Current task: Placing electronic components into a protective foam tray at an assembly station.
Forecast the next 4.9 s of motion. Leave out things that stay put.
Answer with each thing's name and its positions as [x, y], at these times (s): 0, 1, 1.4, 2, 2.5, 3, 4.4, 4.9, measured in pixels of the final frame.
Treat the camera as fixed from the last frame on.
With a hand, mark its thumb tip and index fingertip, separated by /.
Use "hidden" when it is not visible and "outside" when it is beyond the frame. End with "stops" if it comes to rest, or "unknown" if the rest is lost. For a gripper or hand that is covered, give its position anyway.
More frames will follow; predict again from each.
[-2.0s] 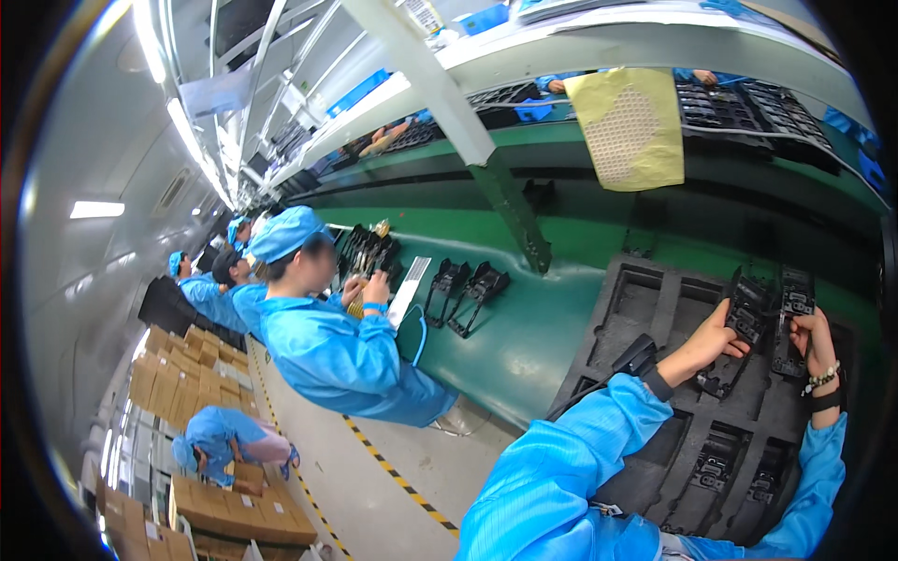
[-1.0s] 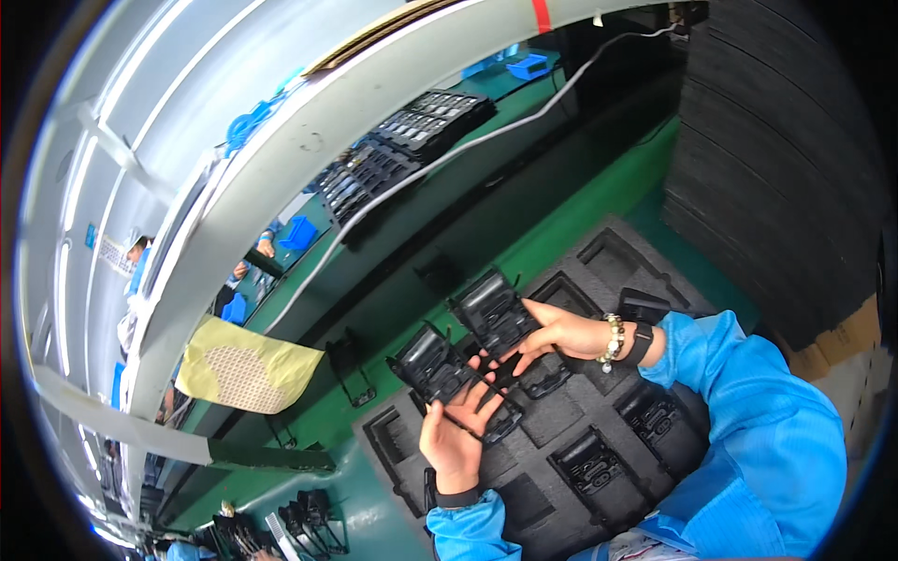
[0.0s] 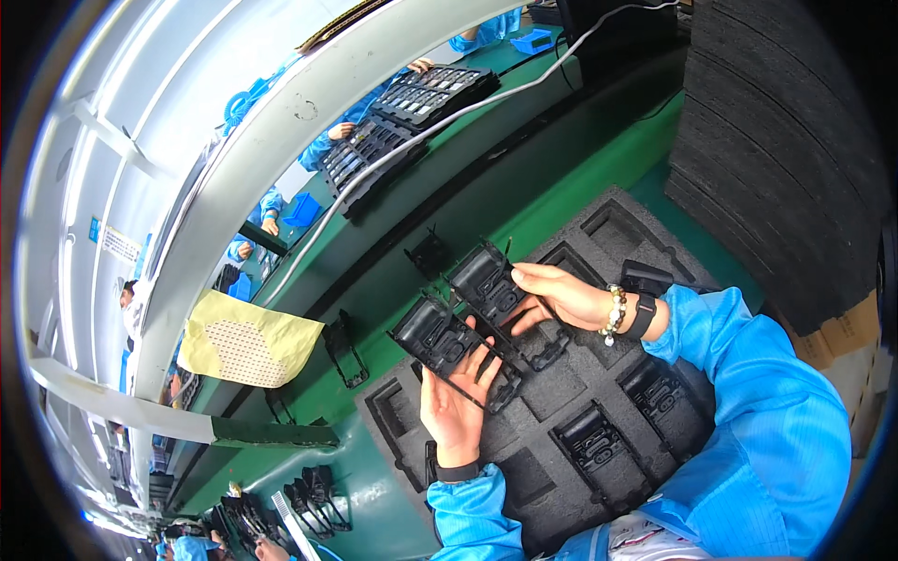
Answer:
black plastic device housing with open frame: [452, 351] [462, 357] [464, 353] [422, 360] [443, 351] [446, 349] [448, 349] [441, 355]
black plastic device housing with open frame: [502, 299] [490, 319] [487, 321] [490, 299] [492, 304] [493, 308] [493, 307] [497, 276]
left hand: [419, 365]/[450, 325] [512, 370]/[416, 341] [512, 368]/[419, 339] [423, 363]/[426, 346] [428, 362]/[431, 356] [430, 363]/[427, 348] [431, 362]/[430, 347] [416, 368]/[421, 340]
right hand: [517, 272]/[491, 281] [525, 366]/[482, 301] [515, 362]/[478, 305] [510, 284]/[487, 299] [513, 285]/[485, 286] [513, 289]/[486, 287] [513, 289]/[488, 288] [515, 275]/[492, 274]

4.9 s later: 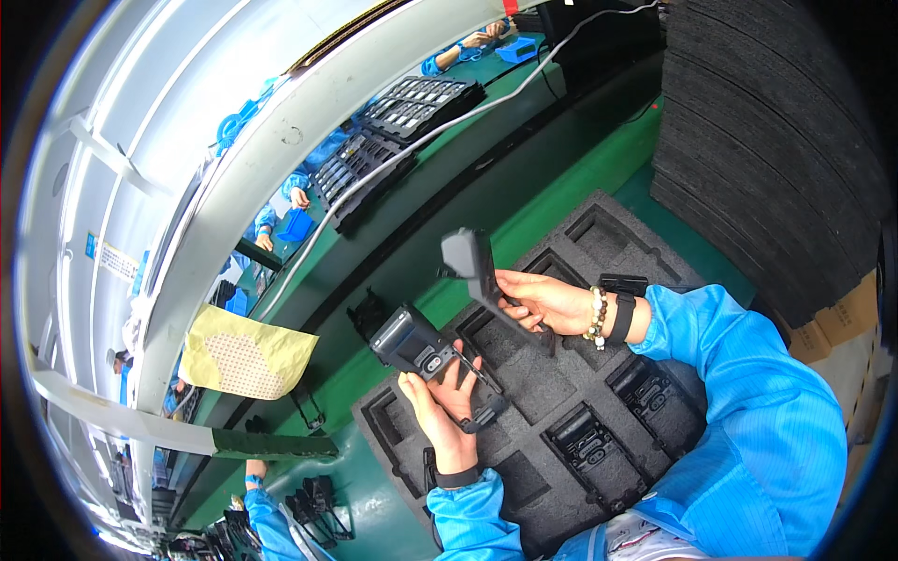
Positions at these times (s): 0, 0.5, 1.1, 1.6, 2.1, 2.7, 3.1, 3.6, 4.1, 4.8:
black plastic device housing with open frame: [432, 363] [441, 365] [447, 366] [446, 363] stops
black plastic device housing with open frame: [484, 285] [496, 300] [494, 301] [492, 304] [490, 305] [493, 305] [490, 305] [480, 311] stops
left hand: [408, 376]/[413, 350] [405, 380]/[420, 346] [413, 376]/[432, 344] [414, 376]/[431, 345] [418, 375]/[429, 350] [423, 374]/[433, 350] [417, 374]/[433, 344] [421, 370]/[436, 339] unknown
right hand: [502, 284]/[479, 283] [497, 284]/[472, 323] [496, 282]/[473, 330] [495, 287]/[476, 341] [492, 289]/[477, 343] [493, 290]/[477, 340] [491, 288]/[472, 338] [482, 294]/[474, 342] [480, 294]/[470, 340] [487, 311]/[475, 346]

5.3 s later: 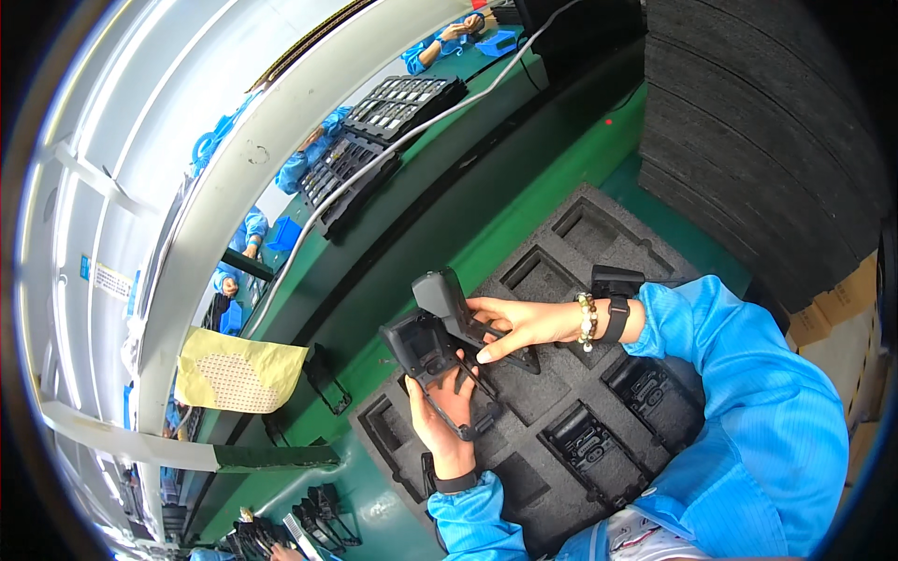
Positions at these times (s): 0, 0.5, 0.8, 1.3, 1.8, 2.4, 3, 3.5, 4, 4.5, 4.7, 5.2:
black plastic device housing with open frame: [436, 366] [440, 366] [428, 368] [441, 350] [447, 342] [446, 332] [448, 332] [448, 331] [448, 331] [448, 332] [446, 334] [453, 346]
black plastic device housing with open frame: [463, 317] [466, 312] [447, 315] [484, 280] [485, 270] [481, 263] [481, 264] [480, 265] [480, 265] [480, 265] [479, 268] [484, 292]
left hand: [406, 382]/[425, 351] [412, 380]/[429, 349] [404, 387]/[432, 355] [432, 356]/[430, 336] [440, 350]/[435, 327] [443, 344]/[436, 325] [445, 343]/[440, 324] unknown
right hand: [483, 359]/[456, 312] [483, 359]/[461, 301] [464, 363]/[453, 290] [498, 301]/[485, 269] [503, 289]/[490, 260] [503, 285]/[489, 258] [503, 283]/[490, 256] [503, 284]/[490, 258] [501, 285]/[489, 257] [502, 284]/[489, 258] [500, 288]/[488, 262] [501, 316]/[484, 284]

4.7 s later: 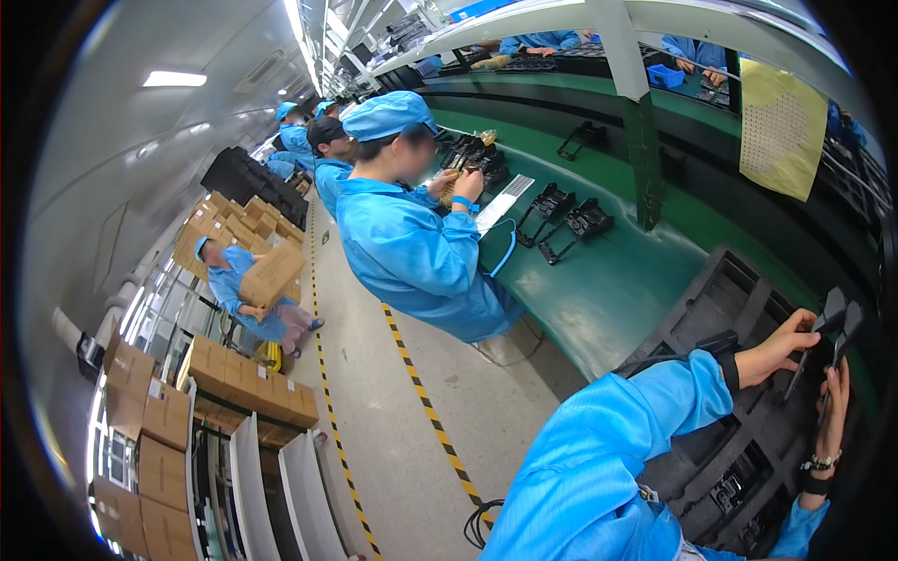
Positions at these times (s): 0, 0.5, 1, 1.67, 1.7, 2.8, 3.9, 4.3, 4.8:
left hand: [816, 335]/[820, 324] [813, 337]/[816, 327] [812, 333]/[815, 325] [814, 335]/[818, 324] [817, 337]/[821, 325] [818, 335]/[819, 327] [812, 337]/[815, 325] [797, 313]/[806, 306] [799, 352]/[804, 309]
right hand: [833, 373]/[840, 354] [826, 381]/[836, 357] [826, 376]/[835, 352] [829, 375]/[837, 355] [831, 375]/[839, 356] [837, 373]/[843, 356] [825, 378]/[833, 354] [805, 379]/[840, 353] [817, 378]/[845, 338]

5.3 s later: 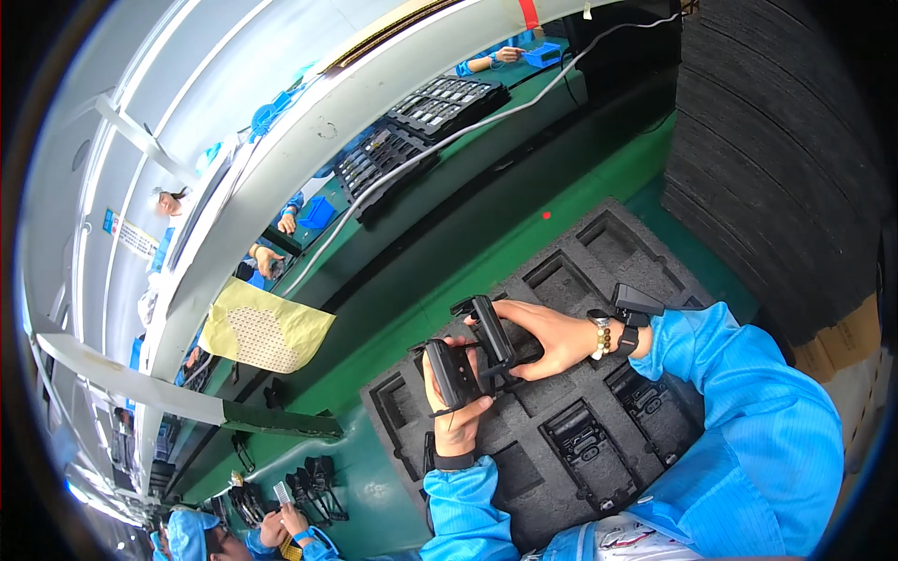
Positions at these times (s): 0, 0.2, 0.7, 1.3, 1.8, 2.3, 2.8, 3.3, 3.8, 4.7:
black plastic device housing with open frame: [450, 376] [448, 380] [454, 391] [409, 435] [453, 403] [400, 273] [407, 293] [373, 356] stops
black plastic device housing with open frame: [492, 335] [491, 340] [491, 358] [479, 321] [501, 272] [502, 261] [487, 268] [510, 264] [505, 202] [492, 267]
left hand: [494, 402]/[437, 339] [493, 406]/[439, 342] [494, 411]/[446, 343] [452, 366]/[465, 341] [406, 334]/[454, 321] [418, 280]/[367, 263] [422, 301]/[385, 281] [457, 319]/[450, 309] [472, 313]/[467, 306] [459, 318]/[454, 314]
right hand: [516, 373]/[478, 312] [516, 375]/[476, 314] [517, 378]/[475, 316] [511, 355]/[488, 281] [508, 304]/[498, 257] [500, 299]/[493, 271] [493, 300]/[476, 284] [509, 224]/[497, 250] [509, 196]/[504, 192] [487, 222]/[475, 221]

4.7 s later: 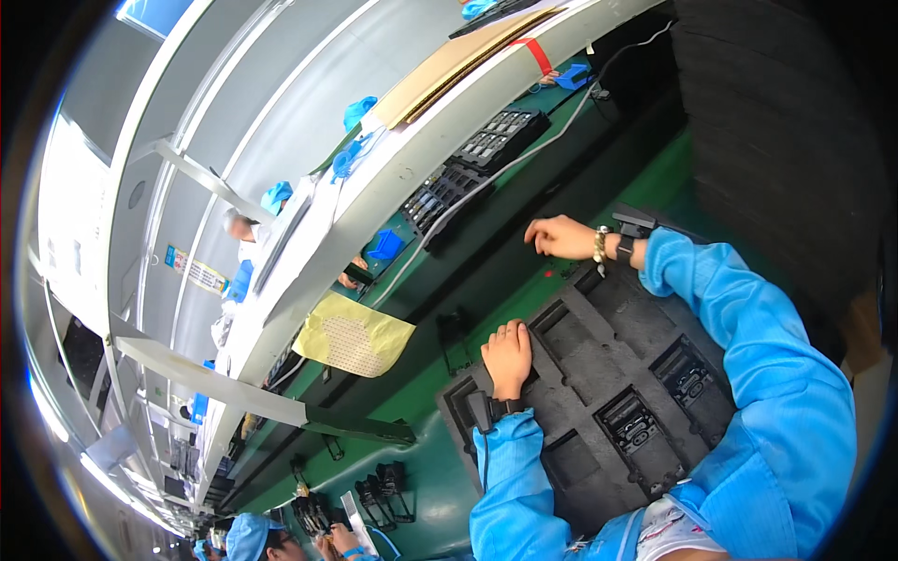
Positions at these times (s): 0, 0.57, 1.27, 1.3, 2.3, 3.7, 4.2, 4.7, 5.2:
left hand: [522, 327]/[518, 325] [520, 326]/[516, 324] [520, 325]/[516, 321] [519, 325]/[516, 321] [515, 328]/[511, 322] [513, 328]/[510, 321] [515, 328]/[511, 323] [520, 358]/[504, 335] [543, 433]/[540, 408]
right hand: [540, 240]/[529, 240] [608, 316]/[592, 298] [611, 317]/[618, 311] [610, 317]/[618, 312] [607, 321]/[617, 315] [606, 321]/[615, 314] [607, 322]/[615, 315] [604, 292]/[603, 289] [665, 306]/[658, 302]

